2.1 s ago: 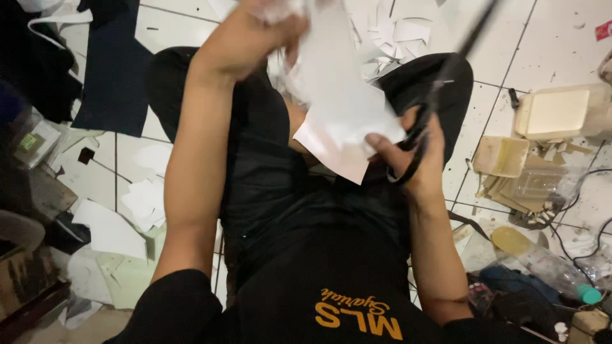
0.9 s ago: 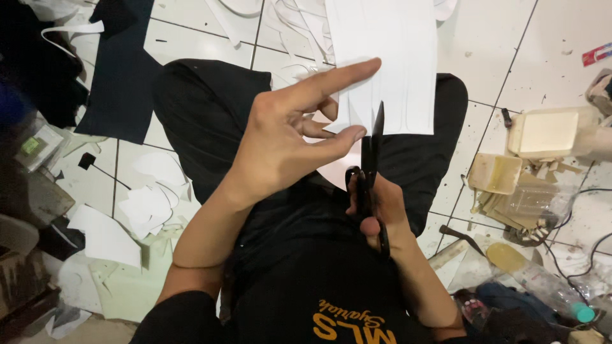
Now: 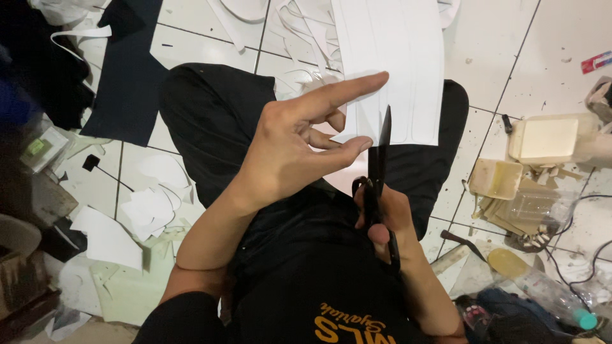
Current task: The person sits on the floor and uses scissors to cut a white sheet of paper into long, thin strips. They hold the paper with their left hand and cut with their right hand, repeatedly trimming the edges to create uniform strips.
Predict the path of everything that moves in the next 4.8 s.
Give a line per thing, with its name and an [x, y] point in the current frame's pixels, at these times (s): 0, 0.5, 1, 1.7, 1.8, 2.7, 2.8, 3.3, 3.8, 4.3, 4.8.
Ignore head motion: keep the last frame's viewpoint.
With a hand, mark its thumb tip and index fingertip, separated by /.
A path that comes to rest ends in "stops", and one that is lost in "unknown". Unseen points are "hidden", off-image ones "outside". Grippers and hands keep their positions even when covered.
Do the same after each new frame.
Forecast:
large black scissors: [378, 172] [377, 175] [379, 172] [377, 184] [377, 185] [381, 182] [380, 180] [378, 178] [376, 171] [375, 165] [371, 162]
white lined paper sheet: [392, 69] [395, 69] [401, 61] [401, 74] [401, 75] [405, 78] [402, 78] [399, 96] [391, 97] [393, 109] [387, 109]
left hand: [366, 143]/[377, 81] [370, 137]/[370, 67] [372, 150]/[381, 85] [368, 147]/[372, 86] [368, 149]/[371, 87] [368, 149]/[371, 92] [365, 147]/[369, 89] [367, 139]/[367, 79] [365, 135]/[362, 78] [366, 129]/[364, 76] [361, 122]/[357, 60]
right hand: [383, 238]/[359, 206] [384, 240]/[363, 216] [385, 240]/[360, 206] [381, 240]/[358, 212] [381, 242]/[360, 215] [375, 236]/[358, 212] [371, 233]/[355, 212] [372, 233]/[355, 215] [370, 223]/[357, 208] [360, 199]/[343, 176] [364, 205]/[353, 193]

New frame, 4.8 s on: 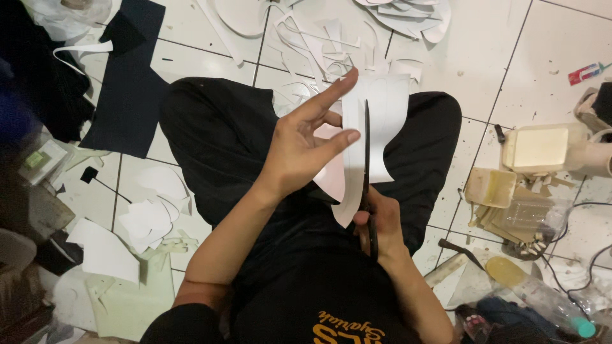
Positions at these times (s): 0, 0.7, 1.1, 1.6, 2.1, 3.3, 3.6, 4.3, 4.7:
large black scissors: [367, 174] [366, 170] [374, 154] [370, 153] [371, 162] [370, 157] [369, 157] [369, 169] [369, 180]
narrow white paper strip: hidden hidden [357, 169] [344, 157] [347, 125] [301, 92] [320, 95] [338, 72] [356, 76]
left hand: [356, 137]/[351, 78] [356, 127]/[343, 91] [360, 129]/[357, 135] [360, 119]/[362, 125] [357, 116]/[357, 121] [362, 126]/[349, 110] [361, 125]/[348, 101] [363, 127]/[356, 81] [364, 139]/[370, 90]
right hand: [361, 216]/[350, 204] [354, 207]/[356, 208] [363, 189]/[339, 159] [374, 200]/[352, 201] [378, 206]/[359, 208] [370, 205]/[344, 190] [371, 203]/[353, 200] [377, 222]/[357, 214] [374, 235]/[362, 225]

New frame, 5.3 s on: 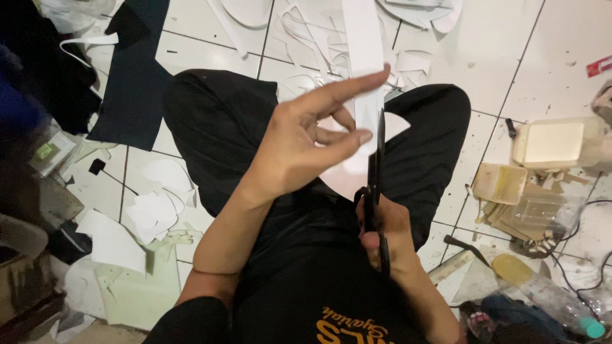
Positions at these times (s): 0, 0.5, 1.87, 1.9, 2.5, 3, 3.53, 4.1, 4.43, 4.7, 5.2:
large black scissors: [375, 177] [377, 178] [379, 183] [379, 183] [376, 185] [377, 185] [374, 184] [377, 183] [381, 180] [381, 178] [385, 169]
narrow white paper strip: [365, 67] [370, 70] [369, 89] [369, 89] [362, 103] [364, 123] [359, 122] [360, 131] [364, 147] [365, 149] [371, 153]
left hand: [369, 137]/[379, 79] [368, 150]/[384, 88] [368, 139]/[375, 76] [368, 139]/[375, 76] [364, 137]/[366, 74] [364, 144]/[369, 83] [360, 127]/[357, 59] [363, 138]/[358, 61] [366, 141]/[364, 76] [366, 141]/[361, 77] [371, 158]/[373, 96]
right hand: [373, 243]/[363, 227] [372, 241]/[366, 229] [371, 240]/[362, 224] [371, 241]/[362, 225] [364, 239]/[363, 230] [367, 243]/[357, 222] [361, 239]/[360, 227] [365, 239]/[362, 224] [374, 242]/[360, 215] [370, 230]/[363, 220] [370, 219]/[364, 210]

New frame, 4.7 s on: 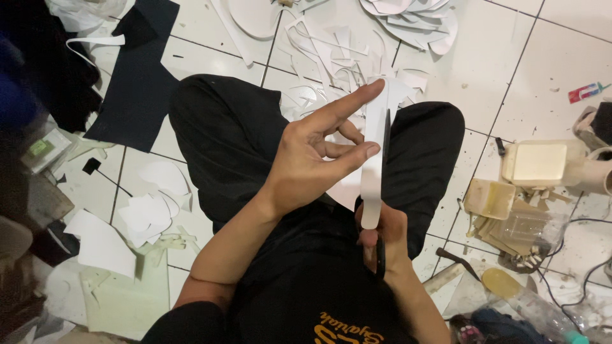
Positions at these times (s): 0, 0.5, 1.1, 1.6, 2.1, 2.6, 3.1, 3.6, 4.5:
large black scissors: [382, 187] [387, 179] [389, 173] [386, 170] [384, 167] [381, 175] [384, 184] [374, 177] [448, 127]
narrow white paper strip: [374, 158] [379, 162] [378, 181] [364, 200] [340, 178] [376, 136] [340, 133] [344, 145] [354, 147]
left hand: [376, 150]/[374, 91] [379, 166]/[383, 109] [379, 177]/[382, 115] [381, 148]/[368, 157] [378, 130]/[370, 140] [374, 134]/[367, 142] [361, 138]/[363, 137] [367, 152]/[364, 158] [373, 143]/[361, 146]
right hand: [372, 236]/[363, 229] [373, 226]/[364, 218] [371, 210]/[359, 201] [387, 234]/[352, 172] [387, 233]/[365, 213] [388, 238]/[372, 225] [397, 244]/[361, 216] [397, 240]/[358, 216] [397, 163]/[396, 158]

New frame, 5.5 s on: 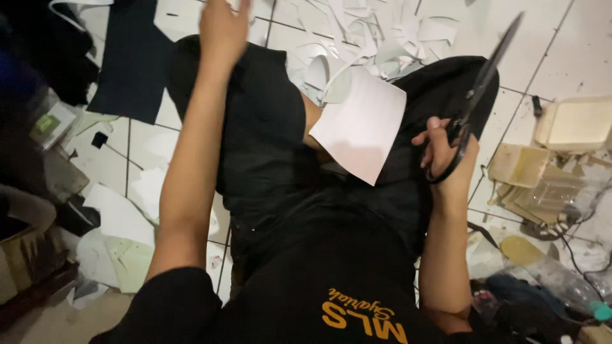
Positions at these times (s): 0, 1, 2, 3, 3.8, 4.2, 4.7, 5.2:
large black scissors: [471, 97] [458, 71] [380, 163] [425, 139] [505, 89] [478, 100] [519, 100] [382, 173]
white lined paper sheet: [327, 76] [368, 99] [376, 78] [350, 14] [380, 69] [354, 87] [361, 59] [392, 38]
right hand: [435, 119]/[426, 129] [386, 122]/[418, 110] [421, 199]/[359, 199] [434, 178]/[390, 180] [405, 123]/[425, 113] [416, 144]/[427, 138] [502, 104]/[480, 114] [387, 227]/[360, 178]

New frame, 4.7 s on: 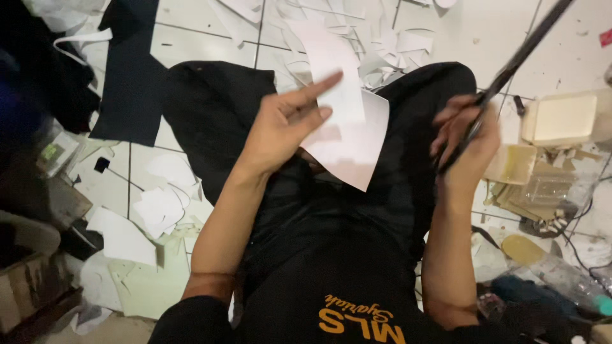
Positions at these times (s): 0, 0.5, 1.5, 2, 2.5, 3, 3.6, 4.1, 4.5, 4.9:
large black scissors: [483, 101] [365, 178] [375, 174] [376, 171] [376, 176] [373, 175] [376, 176] [377, 179] stops
white lined paper sheet: [333, 75] [350, 54] [367, 66] [368, 66] [369, 64] [362, 61] [370, 63] [370, 70] [362, 77] [364, 83]
left hand: [330, 113]/[337, 82] [348, 116]/[352, 65] [363, 136]/[369, 80] [365, 136]/[371, 80] [365, 147]/[372, 90] [364, 142]/[364, 67] [365, 147]/[369, 83] [362, 141]/[365, 75] [359, 140]/[358, 67] [359, 140]/[358, 76]
right hand: [469, 106]/[451, 117] [371, 229]/[347, 185] [389, 236]/[362, 210] [380, 233]/[364, 215] [380, 236]/[364, 216] [375, 237]/[366, 220] [377, 235]/[367, 217] [381, 235]/[362, 216] [370, 230]/[364, 219] [374, 235]/[359, 216]

